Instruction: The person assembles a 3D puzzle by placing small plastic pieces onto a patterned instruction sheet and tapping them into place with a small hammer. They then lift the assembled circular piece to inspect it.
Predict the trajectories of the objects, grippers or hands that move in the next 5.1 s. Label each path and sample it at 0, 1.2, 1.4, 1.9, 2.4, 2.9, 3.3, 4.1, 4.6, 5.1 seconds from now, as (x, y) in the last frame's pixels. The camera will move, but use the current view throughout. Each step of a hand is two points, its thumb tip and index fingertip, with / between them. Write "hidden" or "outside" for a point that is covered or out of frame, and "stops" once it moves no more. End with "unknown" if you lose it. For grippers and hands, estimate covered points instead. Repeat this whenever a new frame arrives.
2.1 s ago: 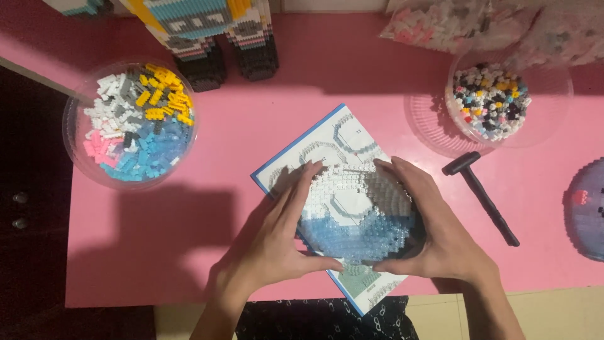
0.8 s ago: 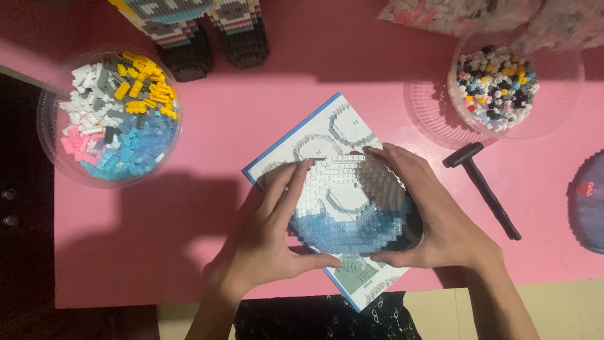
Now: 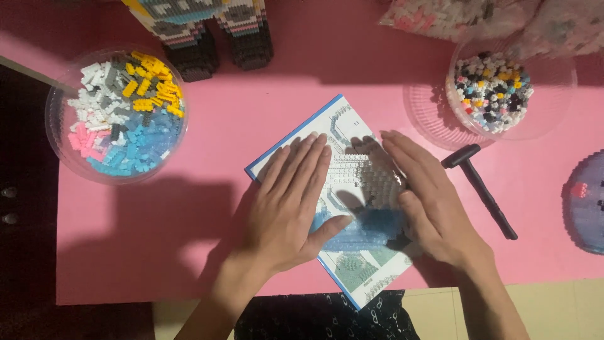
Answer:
white and blue block bowl-shaped assembly: (357, 202) (349, 203) (343, 202) (343, 203) (344, 205) (351, 205) (331, 212) (237, 217) (240, 220) (239, 214)
left hand: (351, 218)/(328, 146) (317, 190)/(323, 148) (292, 174)/(314, 145) (303, 184)/(315, 163) (328, 166)/(328, 167) (317, 198)/(309, 162) (274, 195)/(288, 169) (185, 214)/(183, 189) (182, 219)/(169, 198) (169, 250)/(170, 238)
right hand: (404, 194)/(385, 145) (370, 207)/(370, 152) (371, 206)/(369, 151) (372, 206)/(368, 155) (372, 207)/(367, 156) (399, 198)/(400, 167) (373, 215)/(381, 179) (263, 231)/(280, 177) (302, 232)/(314, 226) (318, 224)/(314, 226)

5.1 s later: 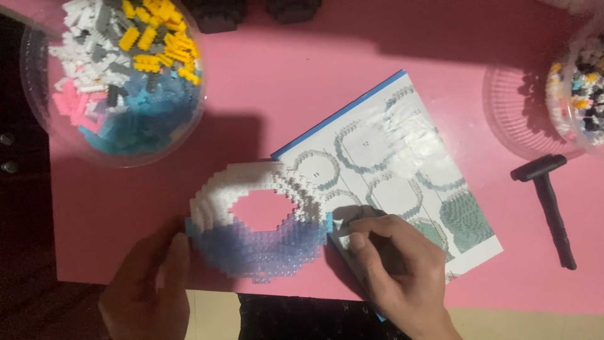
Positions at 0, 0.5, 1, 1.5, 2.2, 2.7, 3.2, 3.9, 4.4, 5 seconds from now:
thin white and blue block ring: hidden (259, 226) (268, 244) (283, 254) (361, 268) (393, 273) (392, 291) (340, 283) (310, 278) (310, 269)
left hand: (180, 241)/(181, 226) (193, 255)/(189, 231) (204, 280)/(220, 252) (198, 294)/(216, 256) (278, 299)/(275, 275) (315, 285)/(313, 265) (326, 278)/(331, 269) (270, 278)/(265, 276) (224, 309)/(233, 284) (237, 283)/(231, 293)
right hand: (357, 235)/(351, 234) (333, 232)/(335, 241) (348, 251)/(348, 233) (365, 255)/(365, 252) (436, 273)/(432, 268) (464, 284)/(461, 286) (455, 309)/(451, 308) (412, 293)/(416, 301) (385, 283)/(384, 286) (388, 273)/(383, 273)

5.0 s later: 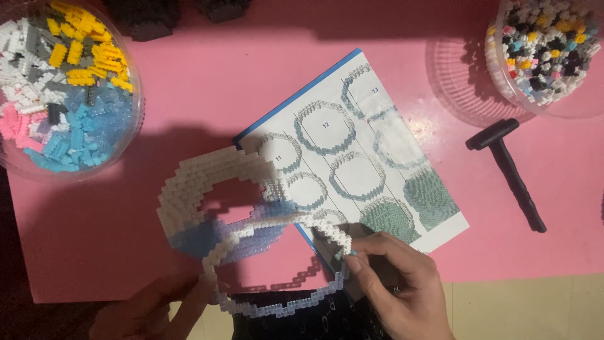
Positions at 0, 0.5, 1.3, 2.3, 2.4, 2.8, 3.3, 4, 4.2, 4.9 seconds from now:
thin white and blue block ring: (277, 264) (260, 243) (220, 210) hidden hidden hidden hidden hidden hidden hidden
left hand: (209, 286)/(204, 297) (183, 260)/(179, 255) (147, 227)/(152, 237) (116, 223)/(117, 278) (123, 226)/(140, 232) (136, 235)/(144, 230) (135, 228)/(152, 249) (161, 217)/(142, 273) (157, 215)/(129, 272) (152, 215)/(128, 271)
right hand: (350, 259)/(347, 259) (337, 232)/(341, 229) (295, 187)/(295, 187) (299, 186)/(303, 191) (298, 187)/(302, 194) (301, 188)/(305, 196) (298, 189)/(302, 197) (298, 188)/(301, 195) (294, 183)/(298, 197) (292, 181)/(290, 197)

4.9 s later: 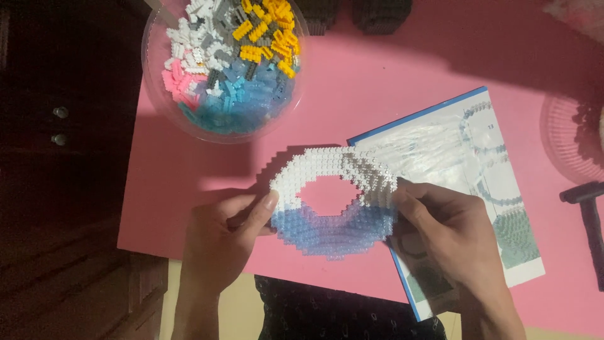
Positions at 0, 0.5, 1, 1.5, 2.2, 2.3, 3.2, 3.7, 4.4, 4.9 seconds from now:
white and blue block bowl-shaped assembly: (333, 202) (343, 211) (390, 233) (494, 290) (539, 323) (535, 316) (449, 244) (441, 235) (438, 232) (483, 252)
left hand: (274, 194)/(244, 240) (279, 207)/(249, 255) (311, 231)/(325, 218) (407, 316)/(426, 265) outside/(473, 300) (437, 315)/(449, 278) (399, 225)/(371, 251) (392, 209)/(360, 236) (387, 204)/(356, 226) (506, 299)/(481, 181)
right hand: (399, 193)/(389, 208) (413, 202)/(404, 210) (466, 242)/(465, 238) (564, 317)/(553, 248) (596, 335)/(594, 286) outside (502, 244)/(493, 261) (493, 238)/(494, 260) (493, 241)/(494, 260) (473, 254)/(544, 191)

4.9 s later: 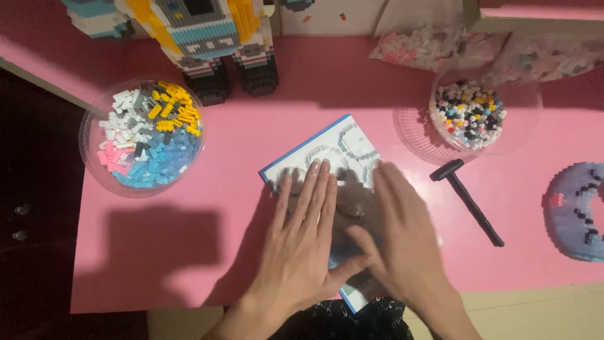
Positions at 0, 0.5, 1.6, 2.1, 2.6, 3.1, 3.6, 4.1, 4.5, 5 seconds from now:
white and blue block bowl-shaped assembly: (347, 225) (337, 211) (339, 220) (338, 223) (335, 223) (360, 227) (394, 243) (388, 251) (368, 248) (359, 268)
left hand: (375, 256)/(334, 175) (373, 265)/(335, 176) (264, 218)/(273, 210) (278, 215)/(264, 250) (269, 224)/(282, 232) (328, 257)/(316, 218) (377, 290)/(363, 264) (396, 293)/(381, 264) (357, 281)/(345, 255) (338, 301)/(329, 272)
right hand: (351, 230)/(377, 172) (324, 226)/(341, 170) (424, 222)/(407, 220) (394, 230)/(389, 239) (396, 231)/(391, 235) (396, 239)/(380, 228) (405, 280)/(400, 265) (389, 294)/(386, 258) (384, 284)/(384, 216) (387, 298)/(392, 255)

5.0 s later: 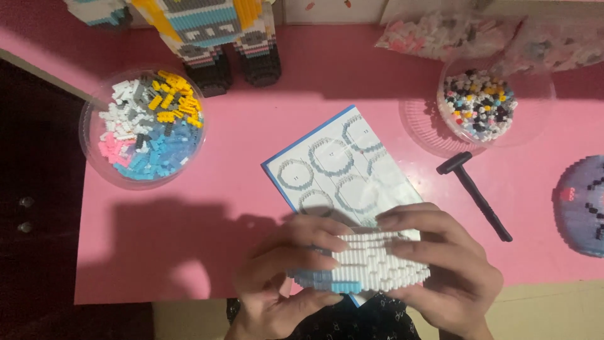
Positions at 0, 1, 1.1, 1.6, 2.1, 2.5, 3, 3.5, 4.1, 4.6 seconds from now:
white and blue block bowl-shaped assembly: (361, 262) (346, 258) (346, 258) (345, 253) (340, 256) (329, 254) (324, 257) (320, 258) stops
left hand: (339, 295)/(329, 265) (365, 286)/(360, 235) (366, 287)/(362, 239) (363, 286)/(353, 244) (356, 282)/(348, 250) (332, 290)/(321, 251) (339, 292)/(326, 242) (330, 289)/(319, 246) (333, 304)/(323, 242) (347, 307)/(325, 236)
right hand: (389, 292)/(395, 248) (370, 280)/(365, 263) (370, 281)/(364, 263) (371, 281)/(377, 253) (366, 280)/(368, 261) (367, 278)/(374, 248) (354, 275)/(355, 250) (340, 287)/(345, 258) (335, 289)/(343, 258) (337, 276)/(340, 257)

